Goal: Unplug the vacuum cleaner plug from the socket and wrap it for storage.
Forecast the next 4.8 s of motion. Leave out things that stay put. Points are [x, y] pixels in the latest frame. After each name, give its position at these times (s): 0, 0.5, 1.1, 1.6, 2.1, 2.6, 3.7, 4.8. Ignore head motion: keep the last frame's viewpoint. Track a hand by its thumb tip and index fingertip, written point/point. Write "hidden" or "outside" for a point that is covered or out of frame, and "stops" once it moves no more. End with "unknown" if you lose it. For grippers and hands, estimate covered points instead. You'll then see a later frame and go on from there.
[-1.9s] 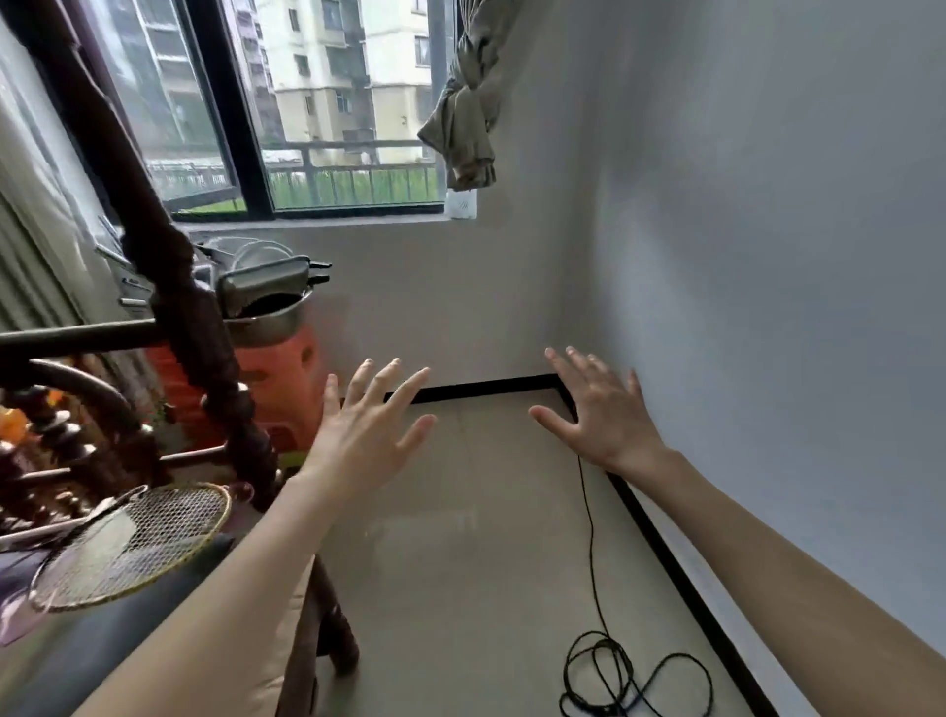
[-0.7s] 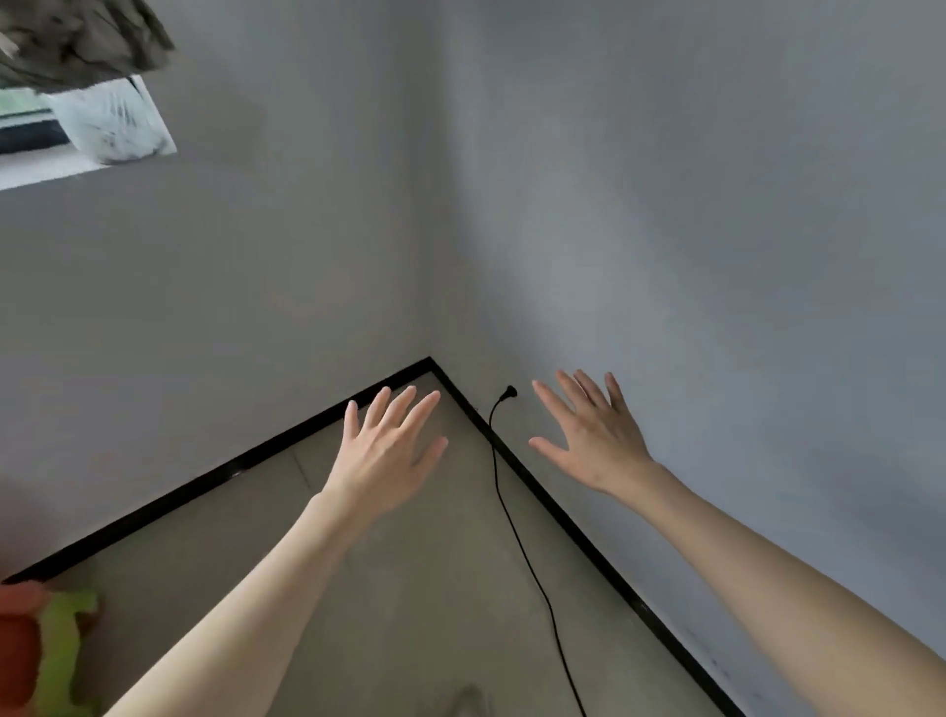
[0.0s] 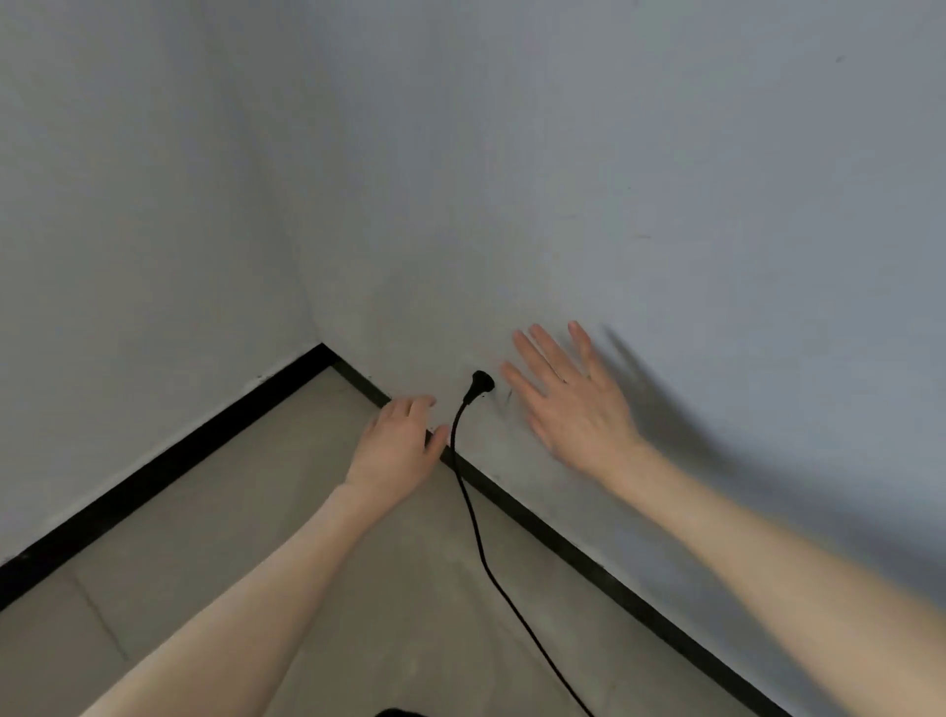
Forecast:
black power cord with plug: [470, 510] [457, 470] [435, 480] [514, 472] outside hidden hidden hidden
left hand: [446, 423]/[431, 394] [479, 386]/[462, 390] [449, 410]/[445, 430] [492, 379]/[495, 404] outside unknown
right hand: [531, 406]/[509, 357] [542, 386]/[522, 343] [536, 389]/[524, 344] [539, 540]/[542, 556] outside unknown

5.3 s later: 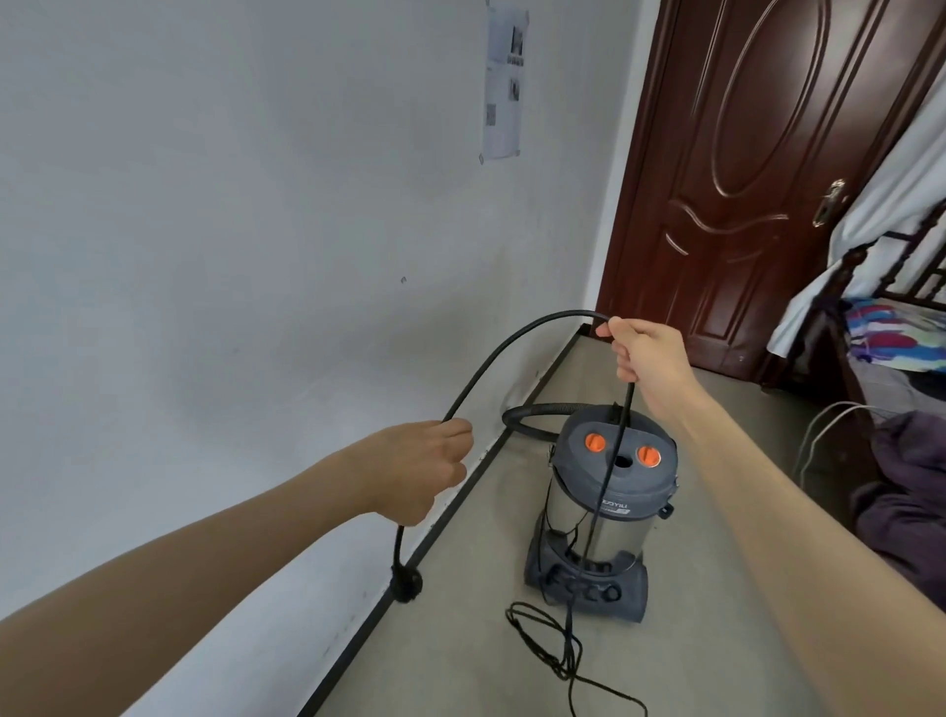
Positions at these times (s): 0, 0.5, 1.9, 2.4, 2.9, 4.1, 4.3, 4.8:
black power cord with plug: [576, 313] [562, 328] [450, 452] [431, 460] [489, 506] [591, 398] [627, 403] [625, 454]
left hand: [422, 473]/[441, 472] [433, 490]/[453, 480] [432, 356]/[438, 385] [375, 350]/[377, 358] [444, 433]/[439, 455] [600, 325]/[600, 327] [628, 323]/[632, 321] [645, 361]/[648, 360]
right hand: [613, 323]/[595, 334] [589, 348]/[574, 359] [528, 494]/[528, 489] [493, 541]/[487, 566] [558, 443]/[555, 449] [585, 384]/[595, 378] [624, 373]/[642, 368] [642, 392]/[649, 402]

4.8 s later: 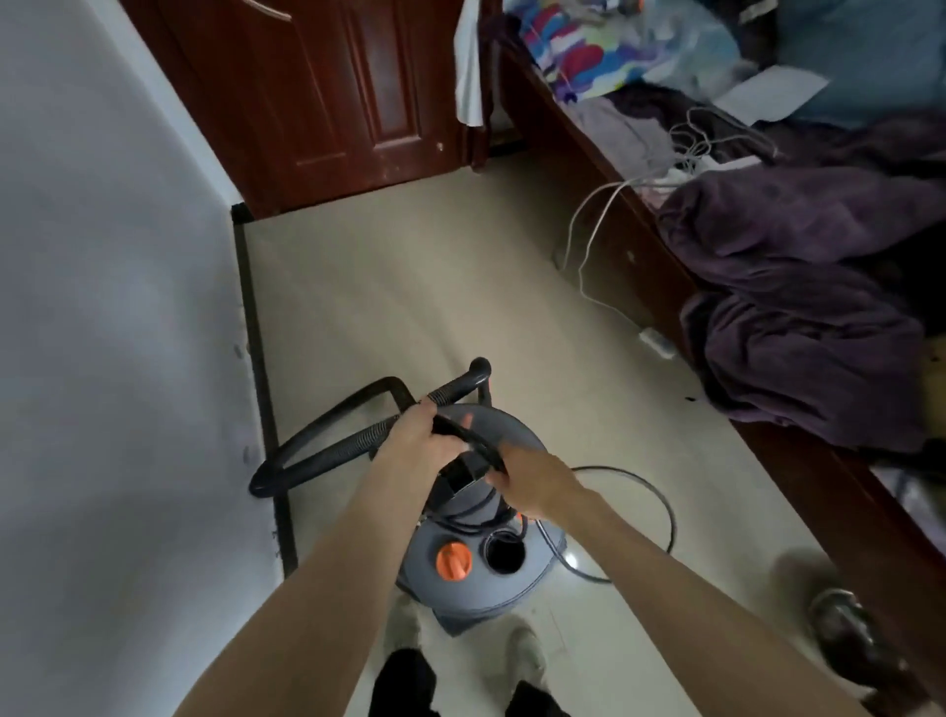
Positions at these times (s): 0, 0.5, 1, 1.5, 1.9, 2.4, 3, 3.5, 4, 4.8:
black power cord with plug: [470, 466] [439, 498] outside stops
grey canister vacuum cleaner: [473, 517] [471, 520] [469, 523] [513, 566] [596, 646] outside outside outside outside outside
left hand: [438, 394]/[447, 398] [444, 486]/[459, 438] [442, 485]/[463, 436] [498, 543]/[531, 494] [611, 648]/[642, 592] outside outside outside outside outside
right hand: [482, 471]/[496, 462] [493, 488]/[500, 462] [476, 495]/[498, 469] [551, 568]/[569, 537] [670, 686]/[685, 651] outside outside outside outside outside

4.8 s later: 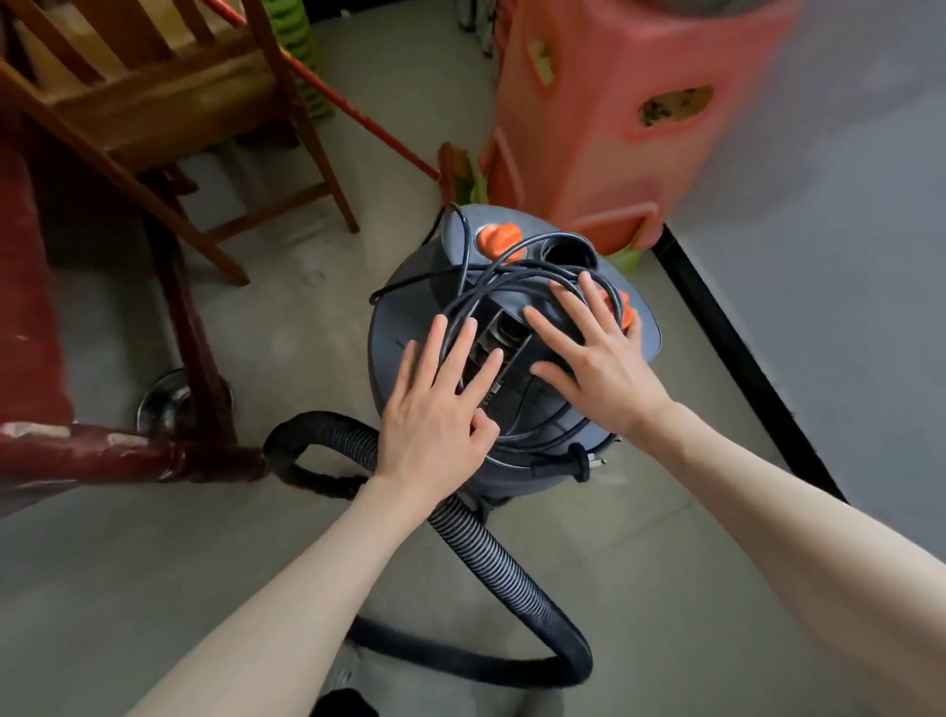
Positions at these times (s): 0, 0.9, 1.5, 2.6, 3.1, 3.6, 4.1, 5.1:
grey canister vacuum cleaner: [510, 352] [428, 237] [371, 168] [347, 136] [332, 111] [325, 106] [335, 109] [305, 103]
left hand: [472, 405]/[490, 347] [405, 283]/[416, 234] [359, 190]/[299, 122] [324, 137]/[296, 113] [324, 112]/[293, 72] [318, 73]/[296, 42] [324, 78]/[304, 75] [281, 58]/[253, 62]
right hand: [532, 362]/[531, 308] [450, 235]/[445, 192] [397, 167]/[389, 128] [403, 125]/[417, 92] [395, 84]/[409, 49] [365, 84]/[402, 37] [379, 96]/[428, 73] [349, 79]/[351, 27]

